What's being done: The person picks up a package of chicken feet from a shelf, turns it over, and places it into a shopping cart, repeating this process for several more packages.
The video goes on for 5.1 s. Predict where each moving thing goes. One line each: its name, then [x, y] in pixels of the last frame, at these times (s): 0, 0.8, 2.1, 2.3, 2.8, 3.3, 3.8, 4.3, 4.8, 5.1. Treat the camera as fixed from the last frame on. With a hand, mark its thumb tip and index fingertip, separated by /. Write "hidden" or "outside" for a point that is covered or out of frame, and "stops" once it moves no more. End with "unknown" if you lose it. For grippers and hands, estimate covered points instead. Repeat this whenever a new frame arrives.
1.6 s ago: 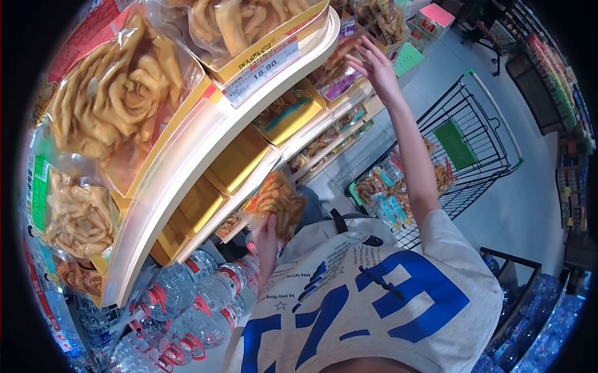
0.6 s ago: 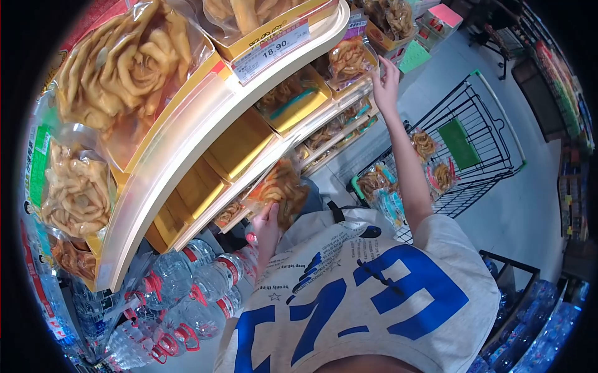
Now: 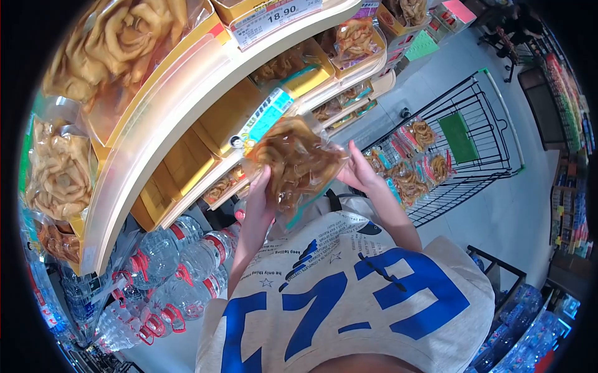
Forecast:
teal-label chicken feet package: [292, 160] [312, 184] [383, 168] [382, 164] [376, 169] stops
teal-label chicken feet package: [280, 67] [280, 67] [280, 67] [280, 67] [280, 67] [280, 67] [280, 67] [280, 67] [287, 56] [287, 55]
black and green shopping cart: [443, 149] [443, 149] [443, 149] [443, 149] [443, 149] [437, 152] [445, 154] [454, 168] [443, 182] [440, 186]
left hand: [267, 167]/[277, 157] [317, 179]/[332, 178] [253, 229]/[258, 231] [252, 238]/[256, 240] [252, 232]/[256, 235] [255, 186]/[264, 186] [244, 76]/[237, 68] [247, 61]/[232, 56] [255, 63]/[240, 58] [260, 56]/[248, 58]
right hand: [351, 138]/[317, 142] [372, 184]/[343, 206] [395, 170]/[397, 169] [392, 165]/[391, 167] [362, 185]/[364, 182] [369, 192]/[375, 185] [369, 199]/[369, 200] [373, 201]/[371, 205] [368, 205]/[367, 204] [365, 214]/[368, 209]

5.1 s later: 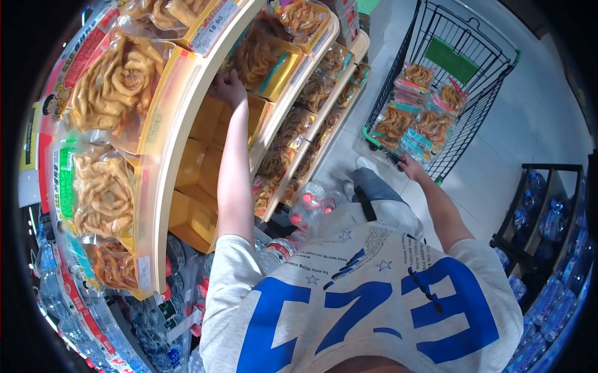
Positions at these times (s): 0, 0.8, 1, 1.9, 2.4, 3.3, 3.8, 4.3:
teal-label chicken feet package: [254, 58] [315, 137] [314, 144] [371, 154] [358, 146] [360, 143] [425, 141] [404, 128]
left hand: [234, 69]/[227, 76] [278, 130]/[280, 134] [298, 144]/[301, 144] [332, 135]/[331, 140] [328, 139]/[332, 137] [334, 132]/[331, 136] [359, 137]/[361, 135] [330, 159]/[334, 160]
right hand: [399, 162]/[401, 157] [404, 173]/[406, 162] [403, 168]/[409, 153] [408, 157]/[404, 139] [402, 147]/[388, 133] [399, 131]/[380, 123] [442, 145]/[444, 142] [417, 127]/[419, 126]

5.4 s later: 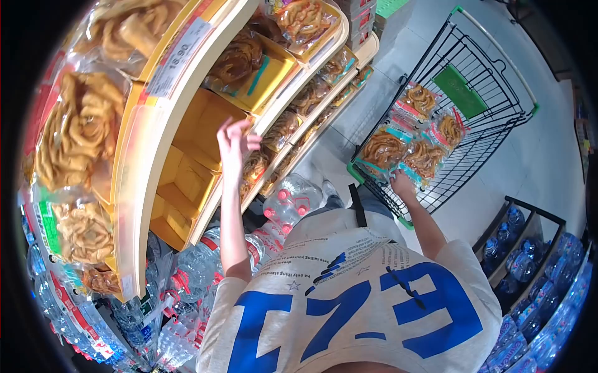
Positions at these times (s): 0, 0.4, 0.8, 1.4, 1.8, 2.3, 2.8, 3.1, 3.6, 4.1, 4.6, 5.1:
teal-label chicken feet package: [236, 61] [236, 61] [235, 64] [271, 161] [302, 234] [311, 234] [300, 218] [285, 226] [275, 229] [288, 220] [318, 201] [416, 176]
black and green shopping cart: [443, 117] [440, 134] [440, 139] [441, 135] stops
left hand: [237, 128]/[232, 119] [211, 83]/[200, 74] [212, 77]/[213, 76] [228, 172]/[229, 172] [263, 223]/[273, 216] [271, 220]/[276, 223] [266, 221]/[278, 206] [275, 219]/[291, 208] [280, 225]/[306, 239] [263, 228]/[264, 224] [299, 244]/[308, 237] [254, 222]/[259, 219]
right hand: [392, 178]/[394, 173] [390, 208]/[396, 204] [387, 210]/[393, 205] [388, 204]/[406, 197] [342, 227]/[328, 213] [337, 240]/[335, 221] [320, 237]/[316, 218] [326, 260]/[300, 239] [340, 253]/[320, 239] [310, 230]/[310, 212] [322, 195]/[301, 196] [426, 190]/[428, 189]

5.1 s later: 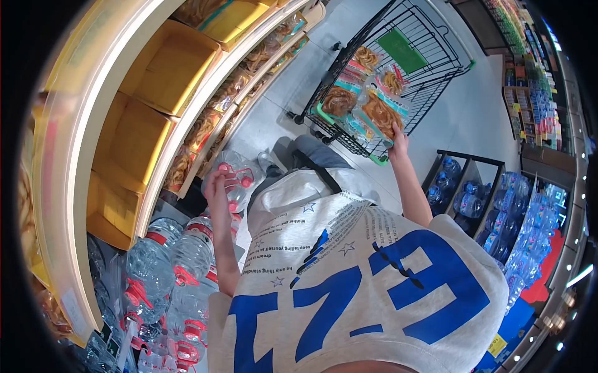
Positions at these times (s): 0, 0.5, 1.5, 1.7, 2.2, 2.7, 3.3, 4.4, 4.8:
teal-label chicken feet package: [381, 114] [359, 99] [356, 87] stops
teal-label chicken feet package: [199, 9] [199, 9] [199, 9] [199, 9] [199, 9] [199, 9] outside [336, 93] [333, 96]
black and green shopping cart: [389, 79] [389, 79] [389, 79] [389, 79] [389, 79] [389, 79] [394, 73] [402, 73] [425, 64]
left hand: [222, 175]/[227, 171] [278, 152]/[283, 152] [297, 138]/[300, 143] [302, 139]/[303, 145] [285, 130]/[291, 130] [178, 27]/[170, 26] outside [319, 62]/[320, 61] [320, 72]/[317, 65]
right hand: [394, 123]/[393, 124] [370, 105]/[377, 108] [363, 120]/[364, 111] [364, 111]/[364, 102] [355, 110]/[353, 103] [367, 150]/[367, 152] [370, 145]/[369, 149] [368, 127]/[367, 127] [384, 89]/[370, 87]

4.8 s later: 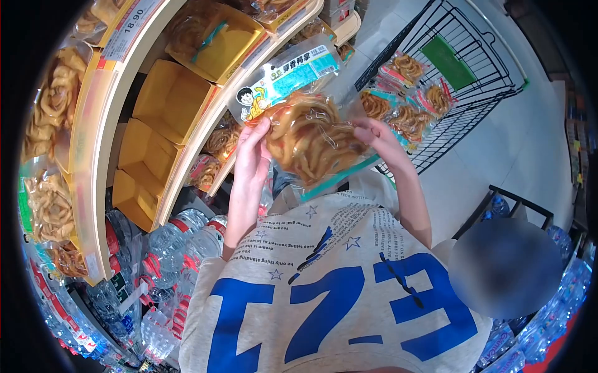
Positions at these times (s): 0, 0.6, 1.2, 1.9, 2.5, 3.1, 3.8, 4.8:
teal-label chicken feet package: [310, 132] [311, 142] [321, 142] [339, 133] [299, 133] [302, 144] [331, 105] [399, 131]
left hand: [264, 120]/[271, 108] [274, 134]/[274, 121] [293, 141]/[286, 124] [314, 139]/[306, 122] [276, 112]/[284, 113] [286, 150]/[314, 152] [297, 107]/[297, 98] [277, 226]/[276, 228]
right hand: [358, 128]/[349, 123] [347, 141]/[350, 142] [353, 145]/[357, 143] [360, 134]/[365, 131] [337, 162]/[325, 137] [348, 181]/[312, 169] [385, 125]/[365, 101] [410, 131]/[407, 131]

